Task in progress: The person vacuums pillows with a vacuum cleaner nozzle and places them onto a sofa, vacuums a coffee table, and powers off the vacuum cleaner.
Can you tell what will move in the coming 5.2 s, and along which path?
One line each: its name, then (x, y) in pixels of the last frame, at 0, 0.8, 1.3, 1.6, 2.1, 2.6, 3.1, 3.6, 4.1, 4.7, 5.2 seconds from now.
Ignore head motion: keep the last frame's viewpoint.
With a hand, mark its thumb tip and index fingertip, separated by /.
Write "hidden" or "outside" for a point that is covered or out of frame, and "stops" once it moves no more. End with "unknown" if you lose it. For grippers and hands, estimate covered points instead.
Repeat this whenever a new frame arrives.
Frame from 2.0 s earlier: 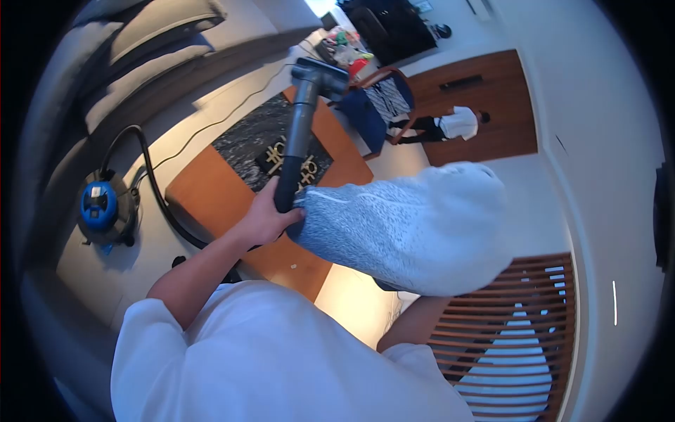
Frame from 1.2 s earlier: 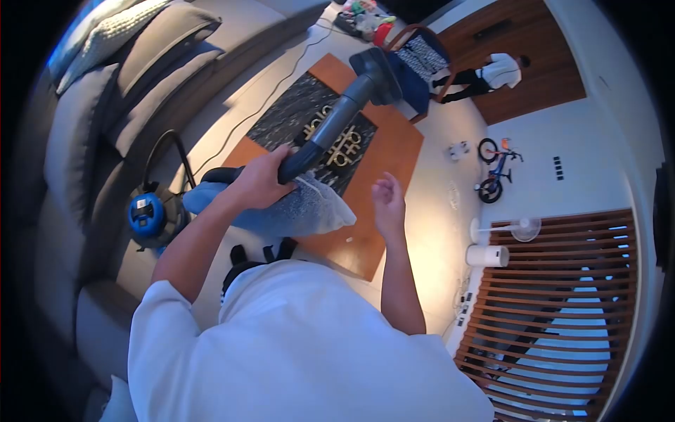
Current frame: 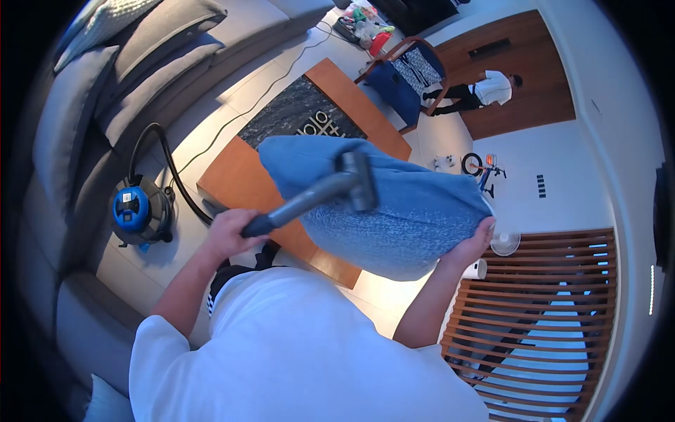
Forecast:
blue and white gradient pillow: (385, 209) (409, 220) (423, 224) (426, 211) (420, 204) (425, 228) (403, 222) (401, 206) (441, 207) (440, 200) (346, 228)
gray vacuum nozzle with black hose: (311, 197) (342, 216) (348, 206) (314, 199) (324, 180) (342, 198) (267, 199) (379, 233) (273, 210) (275, 202) (346, 134)
left hand: (264, 239)/(262, 217) (288, 247)/(288, 227) (293, 247)/(291, 226) (280, 236)/(278, 221) (281, 230)/(276, 216) (288, 235)/(284, 218) (243, 230)/(237, 221) (312, 257)/(313, 237) (252, 245)/(245, 237) (256, 232)/(248, 222) (327, 212)/(308, 180)
right hand: (492, 217)/(479, 205) (520, 219)/(502, 201) (525, 213)/(510, 198) (544, 226)/(525, 201) (524, 219)/(509, 201) (504, 202)/(489, 192) (511, 202)/(494, 190) (505, 186)/(485, 176) (549, 194)/(526, 179) (554, 206)/(536, 181) (362, 173)/(357, 184)

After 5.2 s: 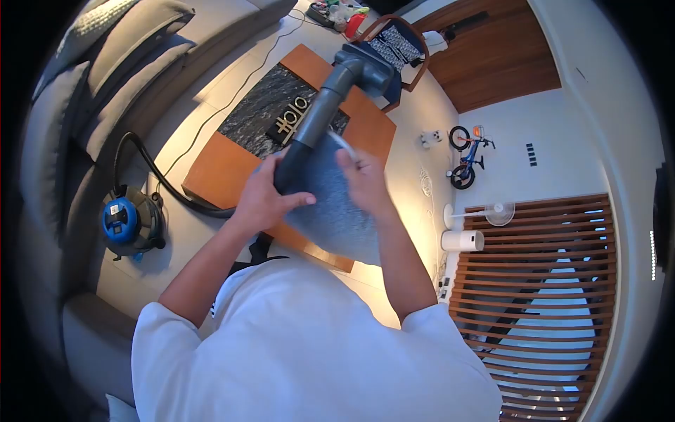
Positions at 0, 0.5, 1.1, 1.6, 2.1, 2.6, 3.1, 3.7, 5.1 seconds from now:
blue and white gradient pillow: (332, 209) (290, 191) (327, 164) (381, 138) (402, 139) (427, 134) (429, 142) (401, 164) (312, 246)
gray vacuum nozzle with black hose: (322, 111) (263, 72) (288, 126) (275, 195) (335, 199) (368, 174) (329, 182) (261, 173) (207, 186)
left hand: (310, 194)/(288, 164) (266, 145)/(246, 140) (282, 178)/(261, 174) (275, 228)/(263, 229) (319, 233)/(311, 224) (346, 218)/(336, 207) (319, 227)/(308, 220) (273, 237)/(250, 235) (215, 265)/(197, 261)
right hand: (342, 150)/(339, 162) (321, 235)/(344, 199) (349, 142)/(338, 144) (425, 116)/(407, 108) (455, 112)/(440, 102) (479, 119)/(466, 105) (486, 134)/(474, 121) (439, 159)/(433, 149) (364, 206)/(347, 206)

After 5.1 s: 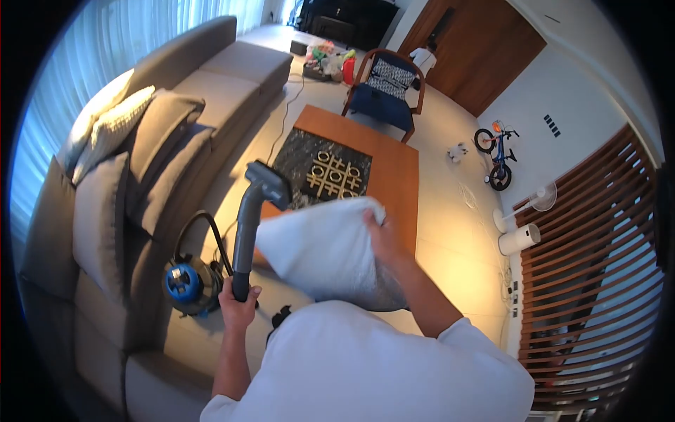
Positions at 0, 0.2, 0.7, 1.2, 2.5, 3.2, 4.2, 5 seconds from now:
blue and white gradient pillow: (332, 253) (334, 239) (388, 231) (409, 237) (403, 218) (313, 254) (360, 179) (381, 178)
gray vacuum nozzle with black hose: (247, 227) (333, 257) (255, 237) (245, 248) (258, 245) (277, 173) (285, 247) (264, 225)
left hand: (261, 285)/(247, 285) (298, 302)/(277, 288) (258, 271)/(249, 271) (252, 286)/(246, 288) (270, 281)/(262, 285) (298, 235)/(283, 232) (284, 284)/(276, 283) (281, 260)/(277, 266)
right hand: (362, 210)/(355, 217) (401, 195)/(384, 198) (496, 200)/(475, 181) (537, 191)/(513, 172) (499, 157)/(466, 146) (338, 260)/(346, 238) (431, 141)/(411, 144) (448, 136)/(426, 138)

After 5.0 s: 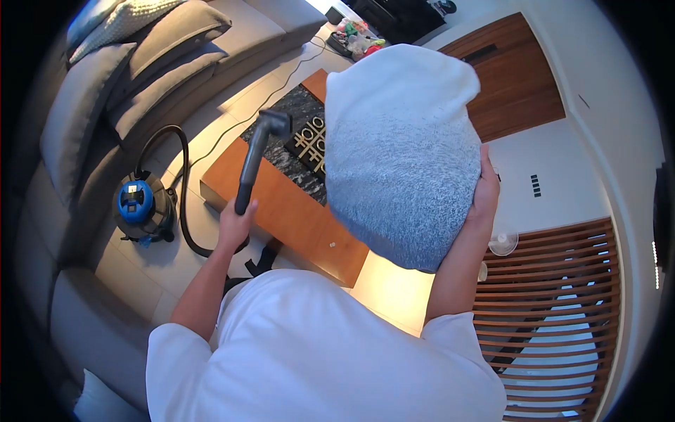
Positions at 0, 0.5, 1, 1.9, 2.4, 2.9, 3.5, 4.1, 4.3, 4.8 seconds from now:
blue and white gradient pillow: (403, 156) (340, 170) (357, 157) (391, 142) (331, 73) (207, 43) hidden (122, 16) outside outside
gray vacuum nozzle with black hose: (253, 160) (258, 129) (291, 205) (257, 208) (208, 240) (135, 224) (137, 252) (129, 219) (128, 205) (182, 171)
left hand: (258, 203)/(249, 209) (272, 173)/(264, 181) (264, 261)/(258, 249) (233, 260)/(226, 253) (203, 273)/(196, 272) (154, 255)/(153, 265) (166, 244)/(161, 265) (157, 222)/(158, 239) (153, 215)/(152, 232) (162, 197)/(156, 194)
right hand: (481, 146)/(459, 139) (392, 117)/(373, 116) (425, 141)/(412, 126) (453, 125)/(440, 115) (426, 60)/(399, 54) (247, 1)/outside unknown

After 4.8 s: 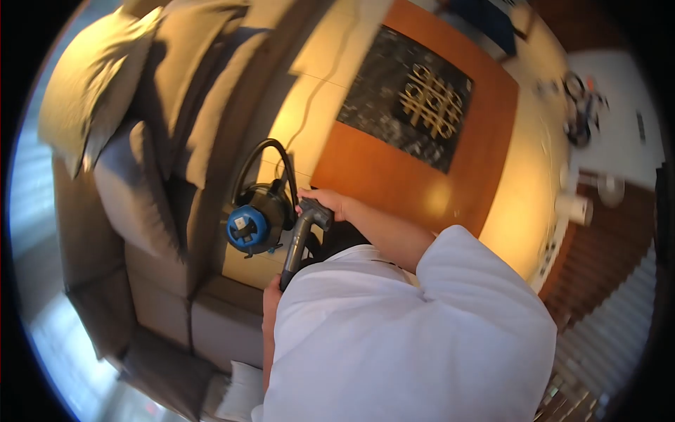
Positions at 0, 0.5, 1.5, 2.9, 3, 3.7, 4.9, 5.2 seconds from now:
gray vacuum nozzle with black hose: (298, 241) (320, 241) (382, 231) (443, 225) (437, 228) (491, 204) (420, 170) (355, 136)
left hand: (294, 285)/(284, 278) (306, 273)/(296, 268) (382, 254)/(369, 250) (432, 248)/(425, 241) (429, 256)/(422, 250) (484, 229)/(477, 224) (410, 194)/(400, 191) (365, 155)/(352, 160)
right hand: (302, 189)/(299, 200) (373, 249)/(370, 249) (439, 300)/(435, 300) (486, 294)/(481, 295) (490, 292)/(485, 293) (513, 285)/(508, 287) (500, 269)/(496, 271) (499, 279)/(495, 281)

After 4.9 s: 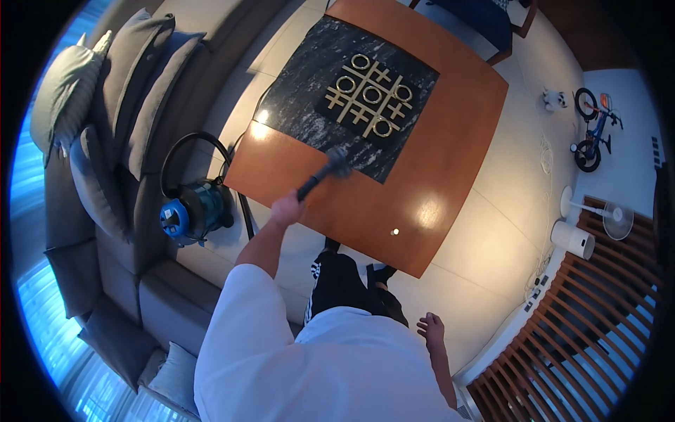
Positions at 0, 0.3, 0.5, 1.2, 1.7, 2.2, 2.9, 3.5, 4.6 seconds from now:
gray vacuum nozzle with black hose: (322, 174) (246, 135) (277, 150) (387, 180) (375, 325) (313, 332) (194, 246) (189, 242) (202, 228)
left hand: (302, 202)/(294, 197) (254, 155)/(245, 161) (283, 179)/(271, 180) (374, 210)/(364, 201) (327, 323)/(336, 311) (268, 345)/(266, 334) (171, 256)/(176, 246) (169, 252)/(173, 244) (180, 247)/(180, 239)
right hand: (428, 314)/(425, 314) (424, 326)/(422, 327) (427, 326)/(425, 326) (403, 352)/(402, 352) (433, 327)/(420, 312) (351, 312)/(355, 316) (261, 310)/(271, 317) (238, 310)/(248, 318) (291, 352)/(292, 356)

